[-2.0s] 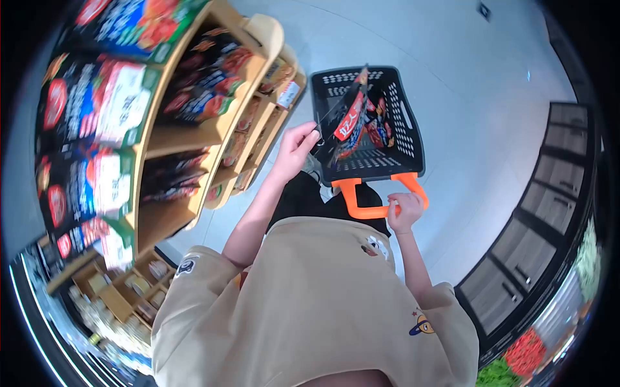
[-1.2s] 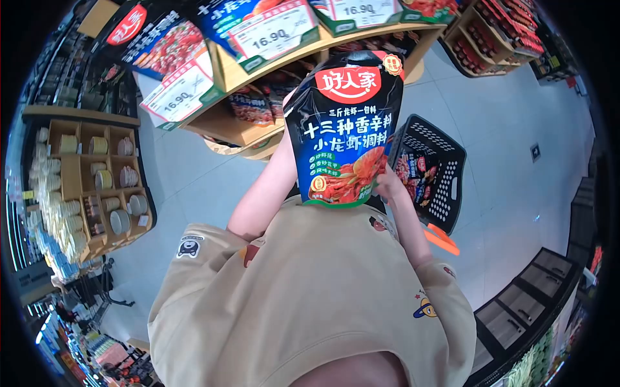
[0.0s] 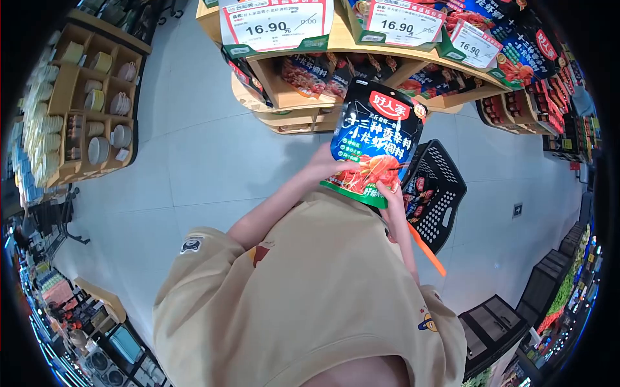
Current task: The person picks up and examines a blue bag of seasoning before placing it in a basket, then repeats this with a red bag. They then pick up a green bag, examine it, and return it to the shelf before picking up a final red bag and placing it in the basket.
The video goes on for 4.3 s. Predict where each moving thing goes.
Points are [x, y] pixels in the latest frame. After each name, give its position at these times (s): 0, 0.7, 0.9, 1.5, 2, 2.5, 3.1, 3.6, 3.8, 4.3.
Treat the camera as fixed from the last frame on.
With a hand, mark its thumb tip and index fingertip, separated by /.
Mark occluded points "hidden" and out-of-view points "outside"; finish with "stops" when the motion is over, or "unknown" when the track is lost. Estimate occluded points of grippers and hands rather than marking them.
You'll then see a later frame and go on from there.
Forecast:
black shopping basket with orange handle: [434, 195] [434, 195] [434, 195] [434, 195] [434, 195] [441, 196] [462, 183] [478, 172] [482, 170] [486, 167]
black and blue seasoning bag with green bottom: [375, 143] [386, 162] [386, 166] [437, 181] [460, 186] [462, 178] [484, 135] [492, 130] [497, 140] [496, 145]
left hand: [360, 167]/[356, 148] [356, 186]/[357, 171] [355, 185]/[356, 173] [391, 194]/[393, 182] [418, 196]/[417, 187] [422, 187]/[420, 180] [443, 147]/[439, 139] [459, 144]/[453, 138] [467, 154]/[463, 148] [475, 165]/[470, 160]
right hand: [378, 182]/[380, 168] [394, 179]/[397, 170] [391, 181]/[396, 175] [417, 199]/[414, 191] [435, 198]/[431, 192] [428, 237]/[431, 236] [464, 194]/[460, 201] [483, 174]/[483, 180] [485, 172]/[485, 175] [488, 171]/[489, 175]

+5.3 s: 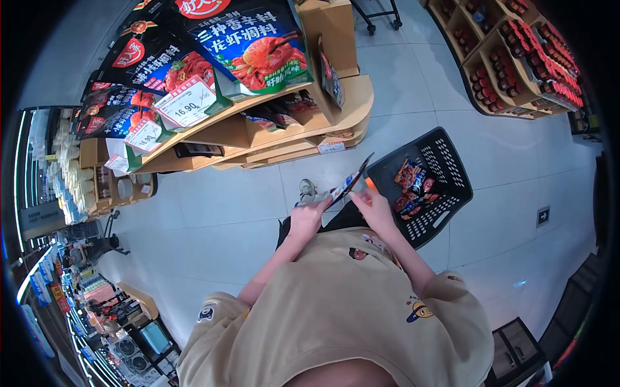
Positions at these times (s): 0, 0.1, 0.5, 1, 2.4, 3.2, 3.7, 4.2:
black shopping basket with orange handle: [418, 186] [418, 186] [418, 186] [418, 186] [388, 197] [339, 230] [326, 255] [339, 250]
black and blue seasoning bag with green bottom: [345, 188] [349, 184] [359, 147] [348, 90] [343, 107] stops
left hand: [318, 210]/[324, 198] [325, 213]/[336, 199] [330, 207]/[325, 182] [279, 250]/[273, 244] [255, 247]/[258, 245] [240, 248]/[243, 245] [245, 248]/[247, 245] [251, 230]/[256, 228]
right hand: [351, 197]/[361, 198] [342, 192]/[347, 203] [354, 159]/[357, 165] [355, 104]/[357, 102] [365, 200]/[377, 209] [314, 276]/[327, 278] [309, 324]/[317, 325] [352, 332]/[354, 330]

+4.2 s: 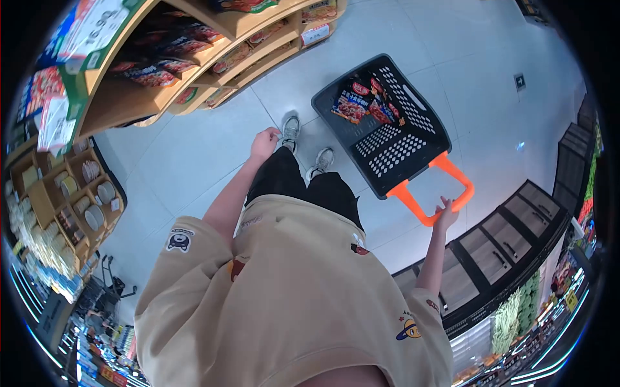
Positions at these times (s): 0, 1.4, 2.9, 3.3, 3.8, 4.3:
black shopping basket with orange handle: [384, 124] [374, 115] [375, 110] stops
black and blue seasoning bag with orange bottom: [352, 103] [348, 97] [333, 262] [245, 220] [143, 197] [121, 178]
left hand: [273, 137]/[278, 133] [342, 88]/[342, 80] [317, 264]/[316, 264] [173, 288]/[164, 283] [149, 247]/[146, 229] [130, 221]/[133, 210]
right hand: [452, 202]/[450, 201] [458, 195]/[457, 199] [356, 216]/[367, 180] [268, 230]/[270, 225] [170, 201]/[171, 193] [140, 195]/[144, 186]

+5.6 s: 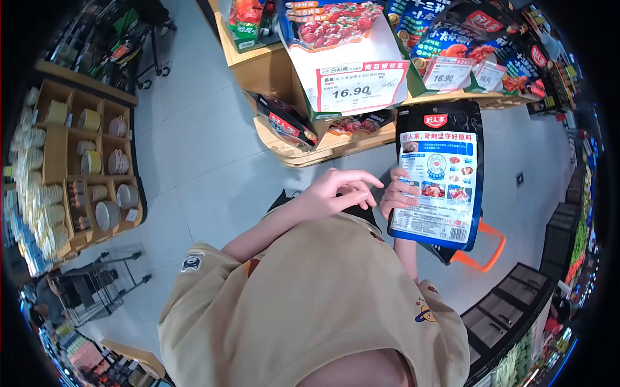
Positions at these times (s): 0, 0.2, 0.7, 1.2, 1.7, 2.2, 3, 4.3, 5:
black and blue seasoning bag with orange bottom: [436, 174] [426, 187] [422, 191] [387, 200] [389, 203] [408, 216] [429, 130] [360, 1] [354, 4]
left hand: [366, 194]/[380, 187] [344, 196]/[356, 193] [337, 185]/[348, 182] [361, 163]/[372, 165] [363, 171]/[374, 170] [377, 180]/[388, 181] [353, 204]/[357, 149] [302, 19]/[293, 35] [293, 21]/[283, 26]
right hand: [418, 176]/[410, 175] [408, 187]/[400, 189] [397, 192]/[393, 197] [364, 201]/[334, 213] [424, 194]/[386, 189] [393, 224]/[343, 230] [419, 171]/[437, 156] [421, 20]/[423, 31] [403, 20]/[409, 29]

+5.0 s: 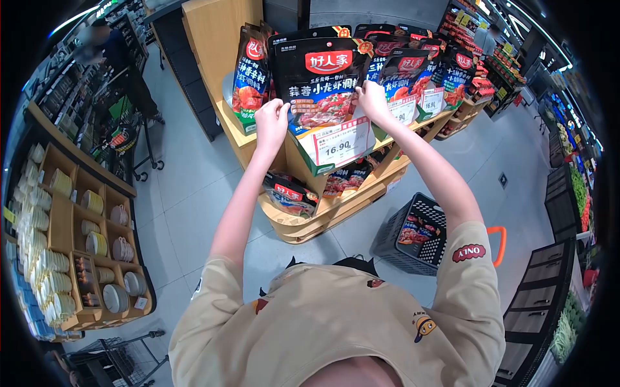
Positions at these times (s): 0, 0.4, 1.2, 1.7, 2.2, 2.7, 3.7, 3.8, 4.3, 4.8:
black and blue seasoning bag with orange bottom: [323, 85] [317, 84] [314, 83] [310, 84] [318, 91] stops
left hand: [287, 106]/[281, 110] [287, 105]/[282, 109] [280, 93]/[276, 93] [270, 107]/[265, 99] [337, 258]/[338, 249] [359, 247]/[359, 245] [400, 225]/[395, 222] [407, 220]/[401, 214] [409, 217]/[407, 211] [409, 217]/[407, 211]
right hand: [357, 87]/[363, 92] [353, 82]/[360, 88] [351, 81]/[356, 87] [352, 90]/[353, 92] [401, 221]/[397, 221] [412, 319]/[408, 319] [435, 261]/[432, 262] [437, 248]/[434, 249] [424, 229]/[424, 229] [418, 225]/[417, 225]

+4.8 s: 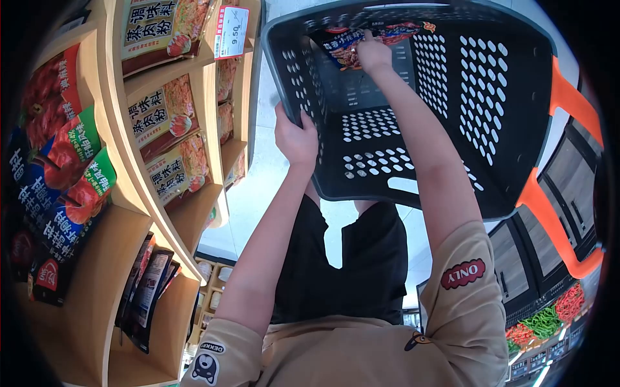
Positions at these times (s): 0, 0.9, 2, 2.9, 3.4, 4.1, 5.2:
black and blue seasoning bag with orange bottom: [354, 45] [429, 232] outside outside outside outside outside
left hand: [303, 113]/[287, 102] [318, 157]/[262, 141] outside outside outside outside outside
right hand: [365, 49]/[364, 46] [434, 315]/[437, 316] outside outside outside outside outside

